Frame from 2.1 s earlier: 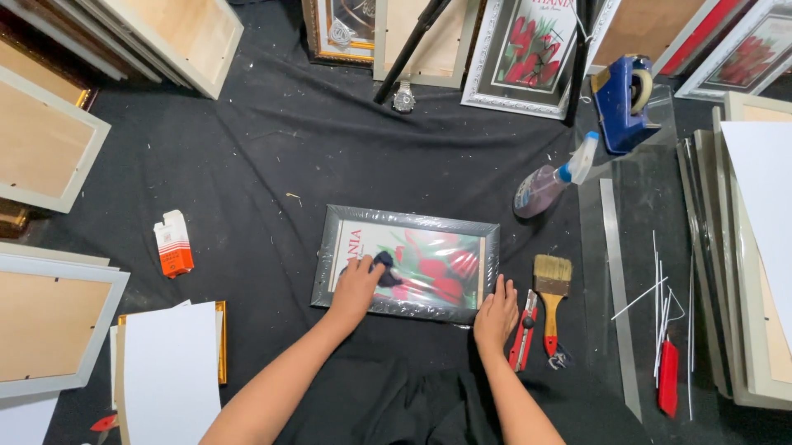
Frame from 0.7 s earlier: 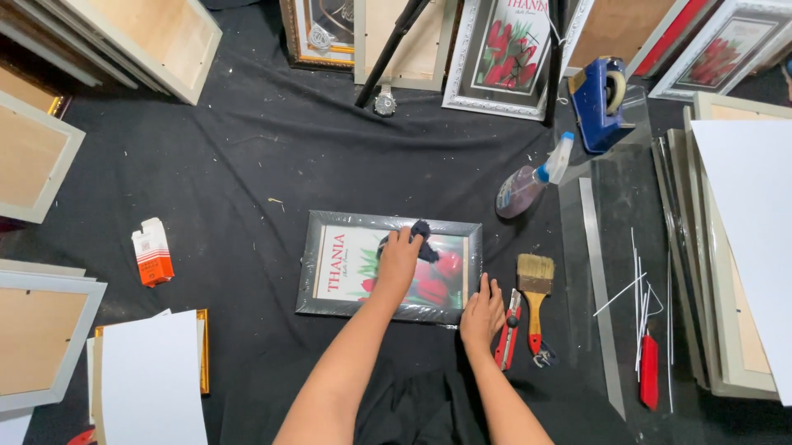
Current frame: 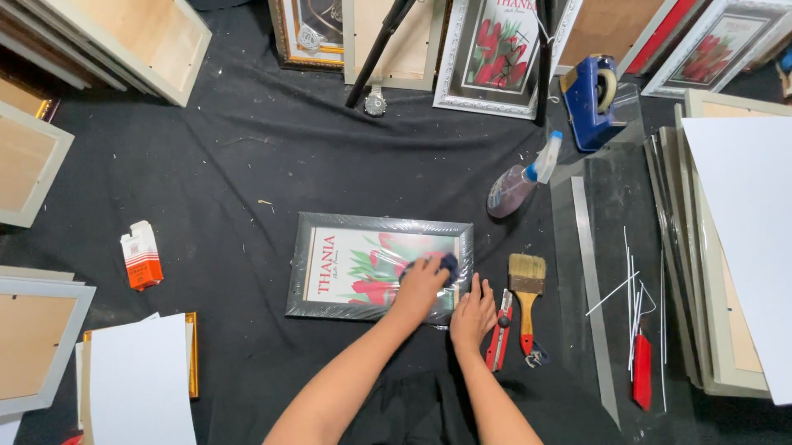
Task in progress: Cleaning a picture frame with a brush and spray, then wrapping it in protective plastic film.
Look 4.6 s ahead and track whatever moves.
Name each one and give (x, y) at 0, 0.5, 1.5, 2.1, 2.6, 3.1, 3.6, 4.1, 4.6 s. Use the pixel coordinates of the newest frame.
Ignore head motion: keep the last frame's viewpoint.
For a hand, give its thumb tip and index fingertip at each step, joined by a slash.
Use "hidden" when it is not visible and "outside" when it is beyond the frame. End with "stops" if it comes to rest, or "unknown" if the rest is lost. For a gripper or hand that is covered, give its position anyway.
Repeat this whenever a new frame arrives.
plastic-wrapped black picture frame with tulip print: (380, 268) (379, 270) (376, 273) (378, 269) (374, 269) (379, 269) (389, 276) (392, 278) (379, 311)
dark blue wiping cloth: (438, 267) (453, 254) (432, 292) (381, 254) (435, 246) (341, 218) (466, 251) (500, 279) (482, 302)
left hand: (440, 275)/(443, 275) (454, 262)/(457, 258) (401, 285)/(403, 255) (299, 260)/(289, 246) (297, 257)/(291, 246) (296, 257)/(292, 246) (313, 253)/(300, 245) (284, 254)/(292, 251) (262, 254)/(267, 283)
right hand: (466, 296)/(474, 274) (466, 296)/(474, 274) (465, 289)/(476, 267) (372, 261)/(379, 249) (439, 250)/(443, 226) (342, 243)/(334, 217) (474, 248)/(486, 236) (497, 263)/(525, 253) (486, 284)/(494, 270)

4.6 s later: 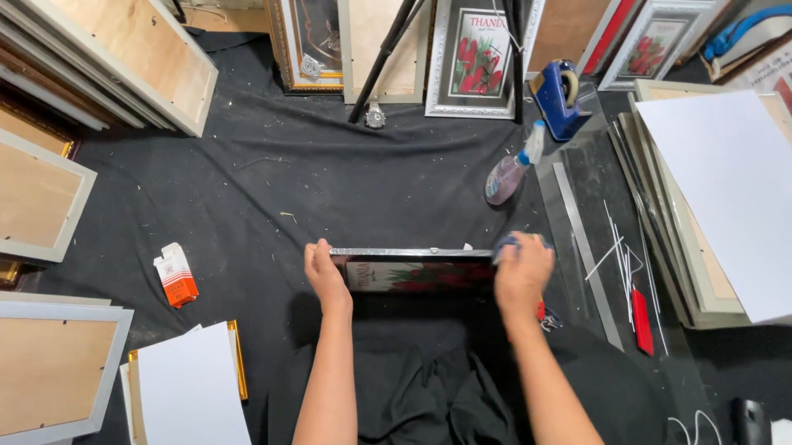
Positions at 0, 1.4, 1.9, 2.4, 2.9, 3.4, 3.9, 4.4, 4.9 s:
dark blue wiping cloth: (512, 247) (428, 259) (378, 261) (362, 266) (380, 270) (386, 270) (524, 263) (534, 260) (416, 259)
left hand: (323, 236)/(328, 260) (326, 255)/(337, 246) (326, 250)/(339, 244) (325, 249)/(341, 241) (315, 241)/(321, 236) (331, 238)/(326, 240) (332, 249)/(329, 241) (334, 252)/(337, 242) (338, 251)/(344, 243)
right hand: (507, 244)/(512, 232) (405, 269)/(399, 250) (376, 273)/(367, 251) (359, 273)/(354, 249) (381, 272)/(377, 245) (384, 267)/(364, 250) (517, 269)/(514, 242) (514, 268)/(519, 244) (400, 268)/(401, 250)

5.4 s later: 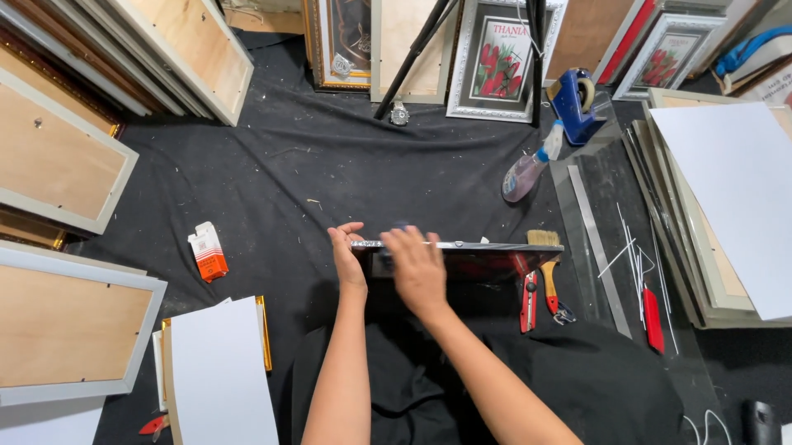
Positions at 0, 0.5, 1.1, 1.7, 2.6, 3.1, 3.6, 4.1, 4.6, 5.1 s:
dark blue wiping cloth: (398, 240) (394, 250) (549, 244) (482, 243) (378, 235) (488, 259) (542, 252) (542, 249) (530, 270) (531, 268)
left hand: (327, 229)/(362, 227) (356, 224)/(362, 229) (359, 232)/(365, 232) (363, 235)/(369, 235) (327, 231)/(363, 235) (351, 229)/(353, 228) (477, 258)/(466, 243) (475, 254)/(459, 244) (472, 254)/(456, 244) (466, 253)/(455, 243)
right hand: (397, 255)/(383, 233) (394, 252)/(378, 236) (532, 258)/(540, 237) (473, 254)/(474, 235) (361, 254)/(347, 237) (488, 262)/(484, 239) (529, 264)/(531, 241) (539, 252)/(540, 237) (544, 265)/(543, 255) (538, 265)/(536, 254)

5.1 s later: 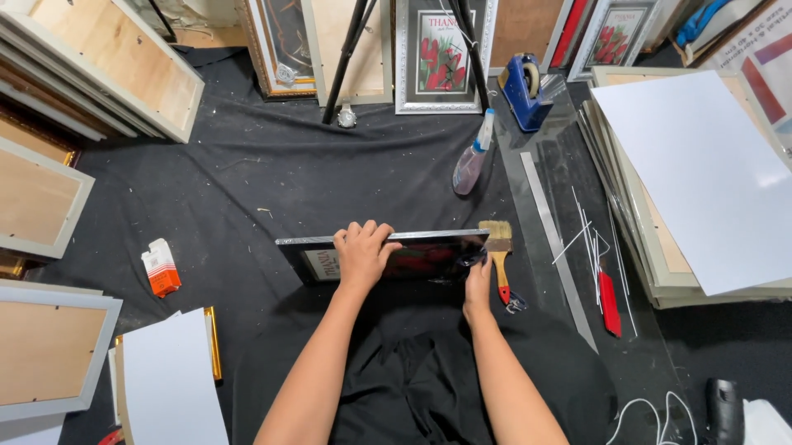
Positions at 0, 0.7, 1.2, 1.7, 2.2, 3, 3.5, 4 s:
plastic-wrapped black picture frame with tulip print: (384, 257) (411, 225) (372, 227) stops
dark blue wiping cloth: (473, 257) (401, 203) (345, 207) (381, 203) (411, 194) (313, 195) (368, 195) (420, 193)
left hand: (399, 246)/(388, 237) (347, 232)/(347, 227) (287, 218)/(314, 211) (288, 224)/(315, 215) (305, 215)/(314, 207) (297, 212)/(310, 208) stops
right hand: (478, 253)/(479, 243) (388, 208)/(398, 186) (330, 209)/(342, 194) (372, 205)/(375, 188) (405, 203)/(406, 179) (295, 216)/(280, 194) (355, 208)/(351, 189) (404, 208)/(405, 185)

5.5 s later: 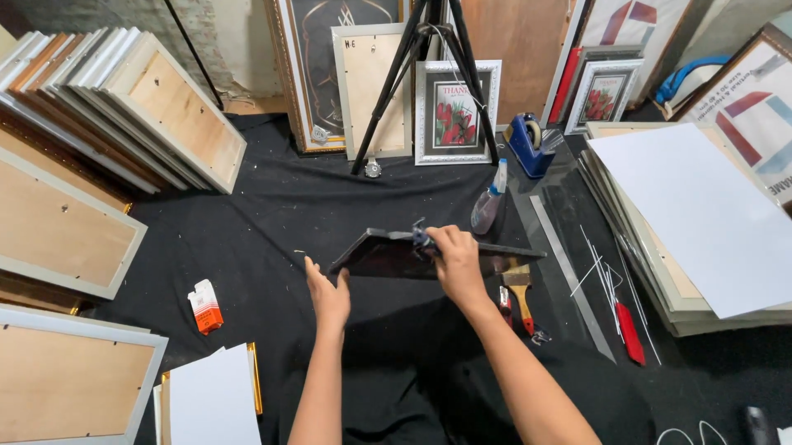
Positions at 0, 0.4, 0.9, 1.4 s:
plastic-wrapped black picture frame with tulip print: (427, 256) (430, 285) (425, 287) (433, 287)
dark blue wiping cloth: (423, 240) (381, 274) (409, 273) (367, 277)
left hand: (345, 274)/(305, 260) (364, 277)/(347, 274) (334, 268)/(341, 289) (325, 267)/(334, 273)
right hand: (430, 253)/(426, 233) (392, 280)/(390, 269) (419, 286)/(420, 266) (384, 282)/(373, 264)

